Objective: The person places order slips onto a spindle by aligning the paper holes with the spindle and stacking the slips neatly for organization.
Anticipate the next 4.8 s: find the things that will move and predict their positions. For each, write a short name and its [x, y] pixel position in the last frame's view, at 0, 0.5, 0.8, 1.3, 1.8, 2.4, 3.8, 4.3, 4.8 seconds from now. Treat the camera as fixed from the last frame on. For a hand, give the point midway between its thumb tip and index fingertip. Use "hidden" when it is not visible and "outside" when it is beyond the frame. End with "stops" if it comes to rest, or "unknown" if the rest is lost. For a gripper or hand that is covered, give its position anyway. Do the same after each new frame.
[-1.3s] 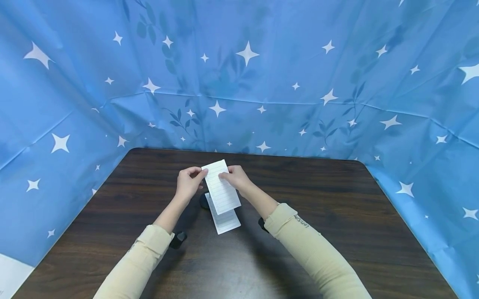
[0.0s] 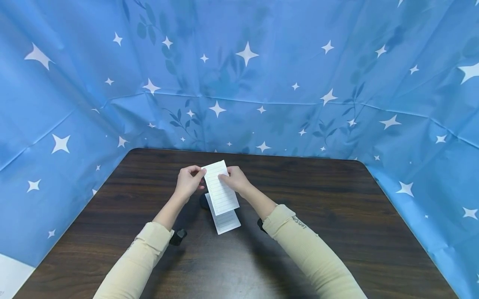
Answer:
white lined order slip: [221, 188] [221, 188] [221, 189] [221, 193] [221, 195] [223, 200] [223, 210] stops
left hand: [208, 171] [209, 171] [209, 174] [209, 178] [209, 181] [208, 184] [209, 195] stops
right hand: [223, 176] [223, 176] [223, 178] [224, 182] [230, 192] [233, 197] [236, 208] stops

